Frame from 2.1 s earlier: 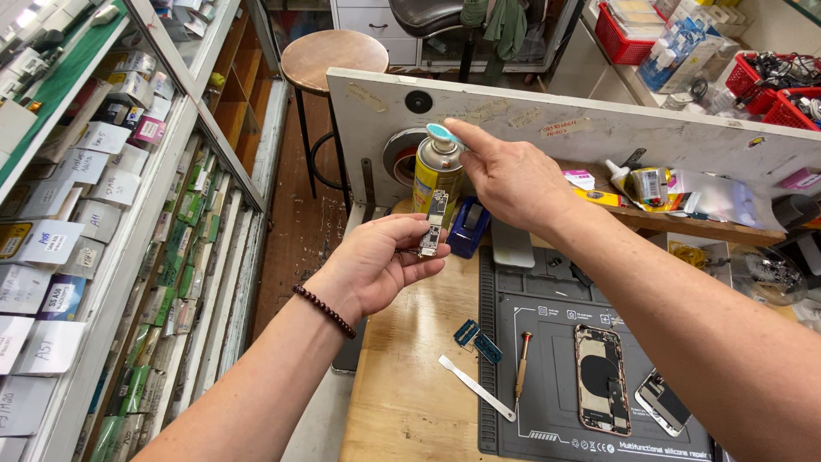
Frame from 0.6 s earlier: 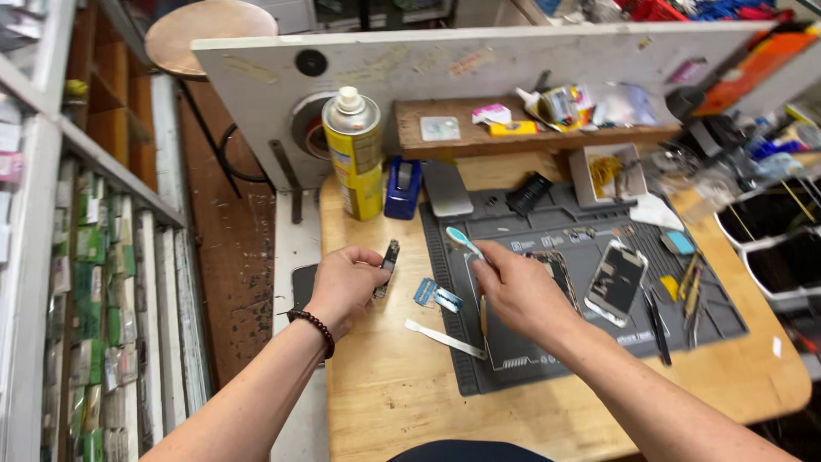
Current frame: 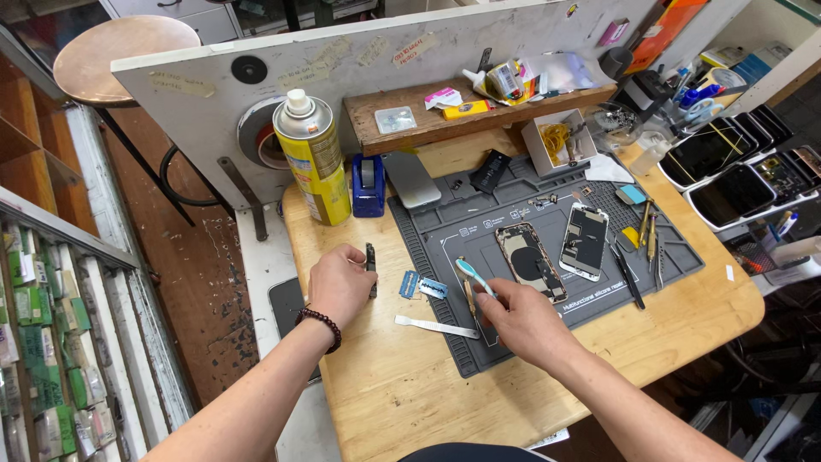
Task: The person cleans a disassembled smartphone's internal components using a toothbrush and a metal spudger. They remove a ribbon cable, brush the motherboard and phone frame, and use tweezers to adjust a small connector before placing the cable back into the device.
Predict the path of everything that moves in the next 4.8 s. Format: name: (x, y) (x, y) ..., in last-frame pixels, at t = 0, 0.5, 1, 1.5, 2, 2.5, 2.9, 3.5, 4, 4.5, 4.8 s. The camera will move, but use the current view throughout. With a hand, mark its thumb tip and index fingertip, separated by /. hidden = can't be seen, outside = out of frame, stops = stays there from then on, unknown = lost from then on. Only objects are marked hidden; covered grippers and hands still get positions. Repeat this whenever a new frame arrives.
teal and white toothbrush: (489, 290) (597, 236) (598, 231) (590, 237) (578, 221) (551, 190) (587, 160) (613, 163) (578, 215) (599, 201) (595, 204)
open rose-gold phone frame: (530, 263) (530, 263) (552, 246) (543, 252) (532, 234) (524, 223) (522, 218) (534, 210) (522, 198) (508, 179) (515, 189)
left hand: (372, 275)/(362, 263) (480, 245)/(475, 243) (537, 233)/(533, 238) (529, 244)/(524, 244) (501, 187)/(558, 204) (492, 174)/(548, 186) (488, 173)/(541, 185) (520, 160)/(554, 180) (519, 151)/(535, 176) (470, 130)/(529, 140) (476, 140)/(536, 146)
right hand: (481, 299)/(477, 302) (582, 239)/(575, 239) (592, 234)/(576, 238) (574, 239)/(564, 237) (562, 228)/(548, 225) (567, 205)/(550, 182) (598, 178)/(583, 156) (619, 180)/(611, 154) (583, 223)/(568, 209) (601, 210)/(584, 208) (598, 218)/(579, 215)

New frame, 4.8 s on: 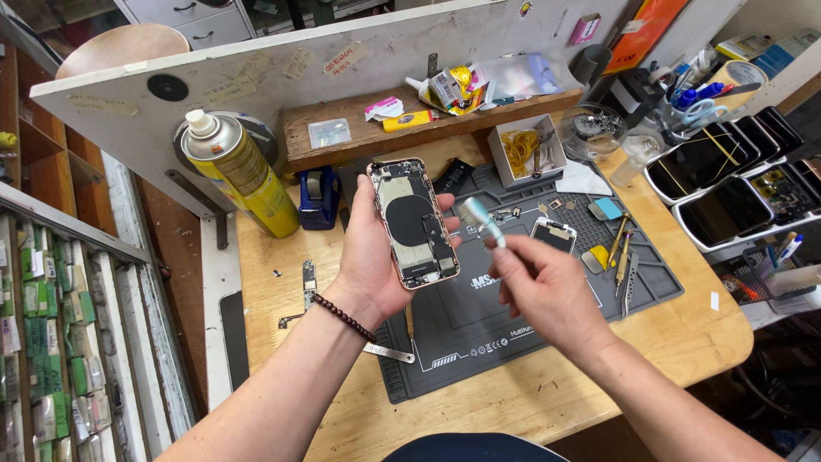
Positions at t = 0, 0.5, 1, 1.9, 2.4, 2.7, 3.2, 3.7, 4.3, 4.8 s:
teal and white toothbrush: (499, 241) (515, 233) (518, 251) (493, 264) (494, 265) (480, 263) (507, 256) (500, 230) (506, 218) (508, 222)
open rose-gold phone frame: (413, 223) (404, 220) (412, 226) (408, 224) (405, 235) (404, 229) (404, 231) (430, 239) (437, 241) (445, 237)
left hand: (359, 176)/(426, 181) (351, 170)/(417, 180) (361, 178)/(421, 187) (360, 173)/(423, 185) (357, 185)/(411, 199) (359, 176)/(412, 196) (354, 180)/(413, 191) (384, 183)/(447, 203) (398, 179)/(461, 203) (418, 179)/(459, 208)
right hand: (498, 257)/(486, 251) (508, 245)/(500, 243) (512, 267)/(507, 263) (494, 278)/(486, 266) (500, 279)/(495, 267) (481, 276)/(476, 263) (505, 265)/(504, 256) (500, 238)/(500, 229) (506, 230)/(507, 221) (504, 235)/(497, 236)

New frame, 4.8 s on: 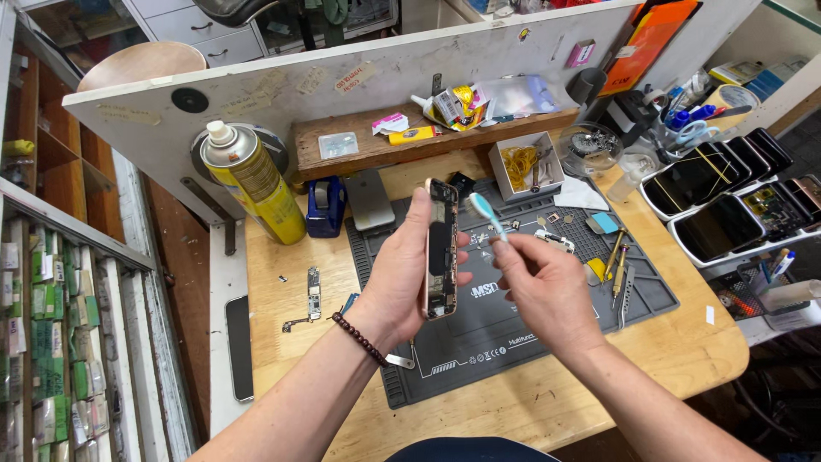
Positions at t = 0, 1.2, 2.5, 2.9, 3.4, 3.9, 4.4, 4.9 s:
teal and white toothbrush: (502, 236) (489, 250) (457, 242) (456, 257) (466, 228) (530, 224) (669, 269) (660, 245)
open rose-gold phone frame: (441, 249) (409, 224) (425, 253) (427, 252) (427, 253) (425, 253) (464, 268) (492, 249)
left hand: (417, 194)/(456, 222) (380, 170)/(423, 197) (387, 198)/(446, 216) (388, 199)/(459, 220) (391, 198)/(452, 219) (387, 203)/(449, 215) (445, 233)/(479, 245) (453, 201)/(518, 216)
right hand: (497, 248)/(491, 250) (486, 262)/(482, 265) (457, 251)/(460, 245) (457, 267)/(457, 257) (466, 239)/(466, 229) (528, 236)/(527, 236) (662, 266)/(673, 266) (668, 241)/(676, 232)

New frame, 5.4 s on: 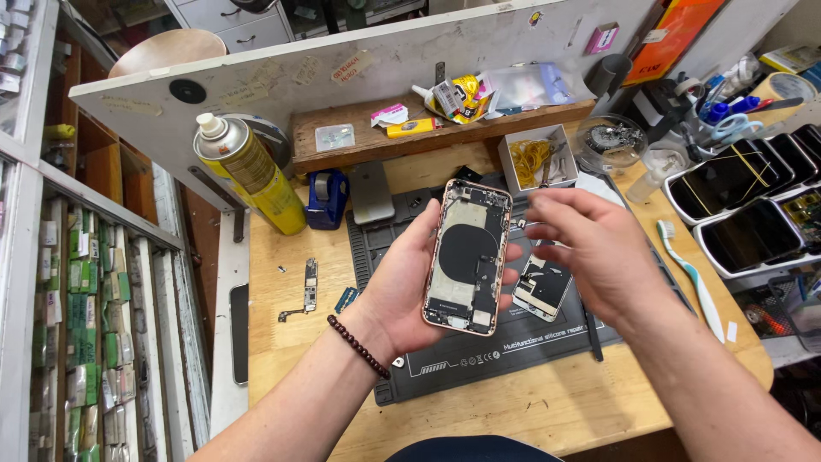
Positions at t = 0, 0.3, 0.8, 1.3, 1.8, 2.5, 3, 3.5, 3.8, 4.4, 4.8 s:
open rose-gold phone frame: (468, 257) (442, 267) (424, 271) (422, 271) (412, 265) (421, 261) (432, 256) (419, 274) (416, 301) (421, 311) (461, 292)
left hand: (432, 200)/(505, 218) (409, 204)/(480, 233) (398, 207)/(458, 237) (392, 208)/(457, 238) (384, 211)/(438, 223) (388, 208)/(445, 229) (401, 219)/(458, 228) (399, 240)/(447, 248) (399, 267)/(445, 279) (407, 262)/(457, 293) (431, 248)/(489, 267)
right hand: (548, 205)/(534, 202) (486, 212)/(473, 200) (469, 221)/(465, 212) (488, 230)/(474, 220) (452, 244)/(461, 229) (456, 243)/(454, 231) (470, 238)/(469, 225) (458, 259)/(462, 244) (455, 288)/(459, 273) (459, 300)/(466, 281) (493, 277)/(491, 257)

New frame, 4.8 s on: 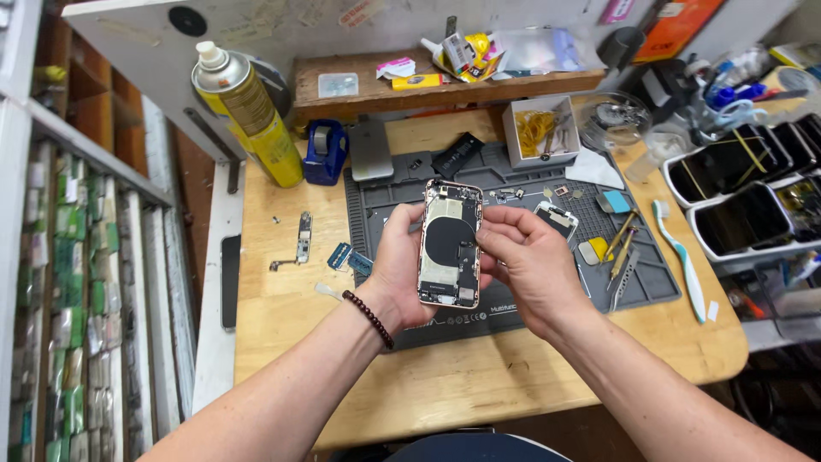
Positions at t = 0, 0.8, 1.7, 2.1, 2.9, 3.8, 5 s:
open rose-gold phone frame: (450, 244) (456, 271) (452, 247) stops
flat black phone battery: (457, 154) (457, 154) (457, 154) (457, 154) (466, 151) (478, 185) (468, 158)
left hand: (425, 202)/(479, 223) (434, 238)/(470, 241) (432, 243)/(435, 240) (433, 248)/(433, 243) (458, 167)/(444, 147) (463, 193)/(454, 197) (394, 203)/(390, 208)
right hand: (482, 233)/(482, 216) (482, 256)/(478, 242) (472, 238)/(471, 243) (474, 243)/(472, 246) (503, 243)/(501, 243) (497, 175)/(509, 185) (488, 167)/(486, 167)

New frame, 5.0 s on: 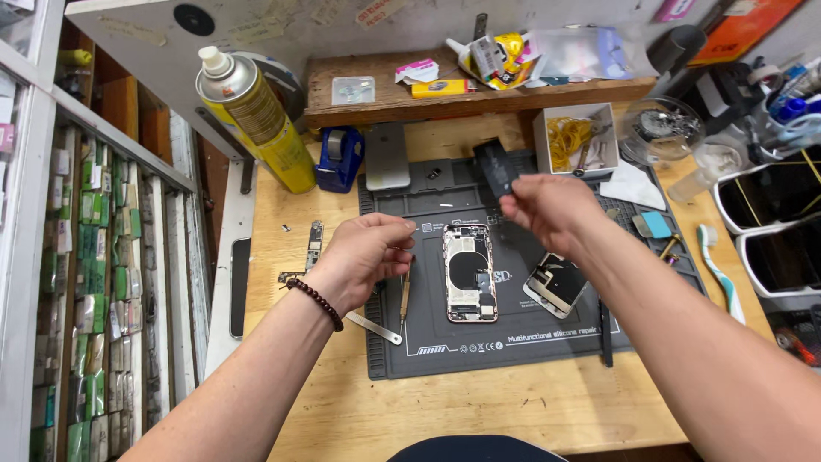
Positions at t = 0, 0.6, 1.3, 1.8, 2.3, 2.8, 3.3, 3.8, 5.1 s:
flat black phone battery: (496, 171) (485, 157) stops
black tweezers: (604, 330) (604, 330) (604, 330) (604, 330) (617, 340) (630, 310) (507, 258) (486, 258) (480, 257)
left hand: (412, 225)/(407, 230) (415, 256)/(415, 260) (441, 278)/(439, 268) (442, 281)/(443, 255) (442, 283)/(444, 256) (445, 285)/(446, 263) (482, 319)/(449, 244) (472, 331)/(441, 250) (468, 334)/(439, 249)
right hand: (518, 182)/(516, 182) (508, 200)/(507, 201) (494, 287)/(499, 282) (494, 288)/(499, 283) (605, 326)/(625, 325) (624, 316)/(630, 308) (510, 257)/(515, 257) (492, 258)/(500, 258) (489, 258)/(496, 257)

